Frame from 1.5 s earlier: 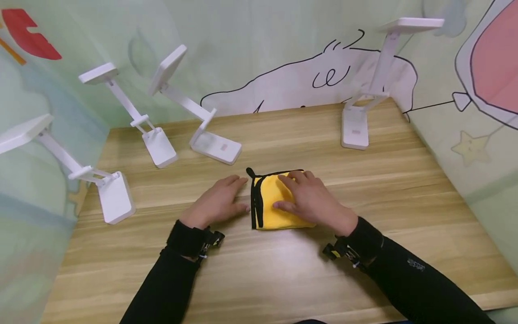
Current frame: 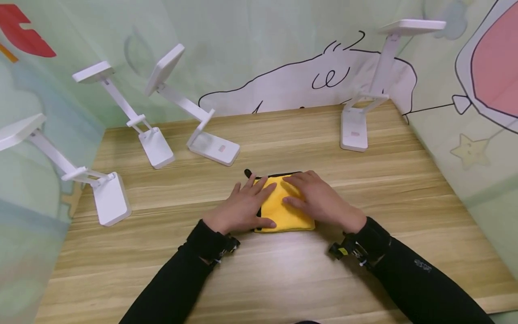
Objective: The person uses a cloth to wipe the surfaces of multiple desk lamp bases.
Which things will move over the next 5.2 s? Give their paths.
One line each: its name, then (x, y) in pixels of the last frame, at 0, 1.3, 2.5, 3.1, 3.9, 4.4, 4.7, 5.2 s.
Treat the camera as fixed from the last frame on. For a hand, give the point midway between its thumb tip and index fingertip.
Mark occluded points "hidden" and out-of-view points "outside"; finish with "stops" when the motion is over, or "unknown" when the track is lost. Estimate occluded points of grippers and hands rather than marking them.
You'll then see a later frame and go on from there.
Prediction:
yellow cloth with black trim: (282, 203) (280, 205) (283, 209) (284, 214) (285, 219) (280, 216) (280, 215) (274, 216)
white folding desk lamp: (376, 91) (376, 91) (325, 104) (291, 115) (276, 118) stops
left hand: (281, 204) (273, 210) (274, 216) unknown
right hand: (290, 189) (339, 143) (306, 160) (282, 175) (276, 179) (281, 210) (278, 220) (284, 219)

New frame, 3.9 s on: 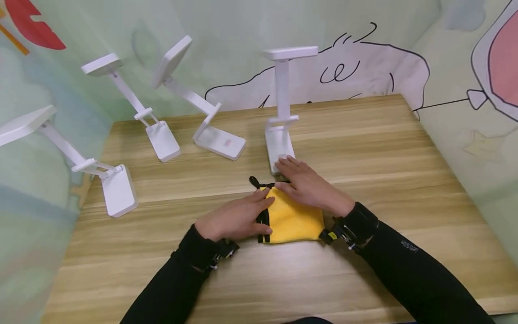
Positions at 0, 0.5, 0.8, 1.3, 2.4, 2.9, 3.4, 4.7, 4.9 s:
yellow cloth with black trim: (291, 215) (286, 211) (286, 211) (279, 212) (311, 169) (314, 179) (318, 153) (294, 150) (271, 152)
left hand: (277, 212) (257, 197) (254, 195) (248, 188) (265, 178) (268, 176) (284, 178) (282, 180) (281, 181)
right hand: (282, 174) (287, 205) (283, 216) (289, 215) (328, 169) (317, 173) (334, 153) (300, 150) (280, 151)

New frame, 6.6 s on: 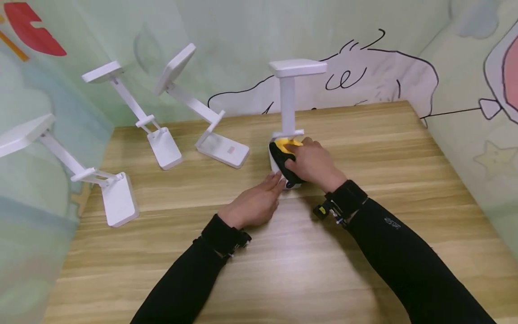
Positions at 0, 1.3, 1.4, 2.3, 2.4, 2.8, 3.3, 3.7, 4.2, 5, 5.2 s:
yellow cloth with black trim: (286, 157) (307, 165) (297, 158) (301, 152) (301, 152) (311, 182) (293, 157) (310, 185) (292, 168) (273, 162) (286, 167)
left hand: (287, 190) (285, 192) (285, 193) (287, 189) (286, 189) (285, 190) (284, 189) (283, 188) (284, 192) (286, 203) (288, 201)
right hand: (293, 153) (312, 163) (304, 156) (307, 145) (305, 149) (315, 179) (300, 152) (309, 174) (297, 162) (280, 160) (293, 167)

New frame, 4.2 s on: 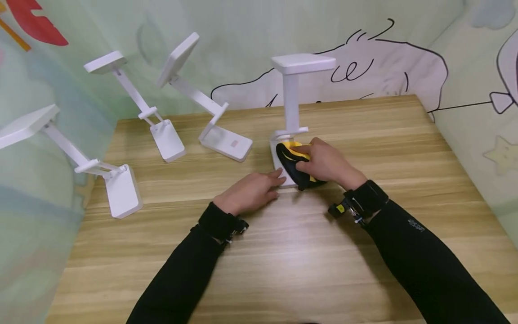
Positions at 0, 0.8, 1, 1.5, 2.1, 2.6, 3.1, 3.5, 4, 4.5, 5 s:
yellow cloth with black trim: (295, 162) (276, 157) (289, 161) (287, 153) (299, 166) (293, 163) (298, 165) (297, 183) (291, 170) (307, 155) (304, 168)
left hand: (287, 186) (289, 198) (291, 196) (291, 196) (287, 190) (286, 171) stops
right hand: (301, 156) (284, 155) (296, 161) (296, 153) (303, 158) (298, 162) (304, 165) (302, 181) (299, 170) (312, 150) (315, 169)

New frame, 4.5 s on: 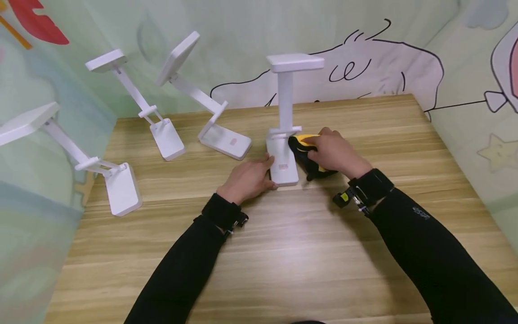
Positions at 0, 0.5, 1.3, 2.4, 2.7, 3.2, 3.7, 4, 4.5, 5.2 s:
yellow cloth with black trim: (306, 154) (303, 166) (291, 187) (302, 194) (317, 169) (295, 169) (290, 159) (296, 179) (287, 155) (301, 170)
left hand: (281, 171) (282, 171) (279, 168) (273, 164) stops
right hand: (311, 149) (313, 167) (297, 187) (307, 194) (320, 171) (299, 165) (295, 154) (298, 174) (293, 151) (302, 160)

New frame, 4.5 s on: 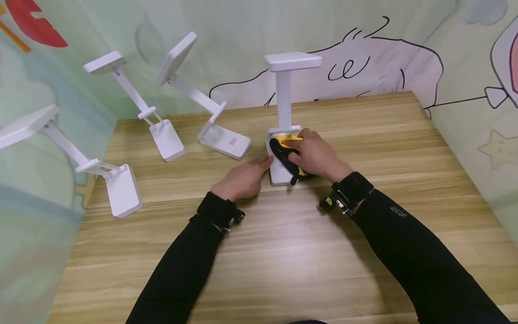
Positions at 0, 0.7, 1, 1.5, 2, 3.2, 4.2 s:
yellow cloth with black trim: (287, 154) (300, 169) (292, 159) (299, 151) (308, 181) (282, 167) (268, 148)
right hand: (292, 150) (302, 159) (301, 152) (303, 142) (314, 178) (287, 154) (289, 170)

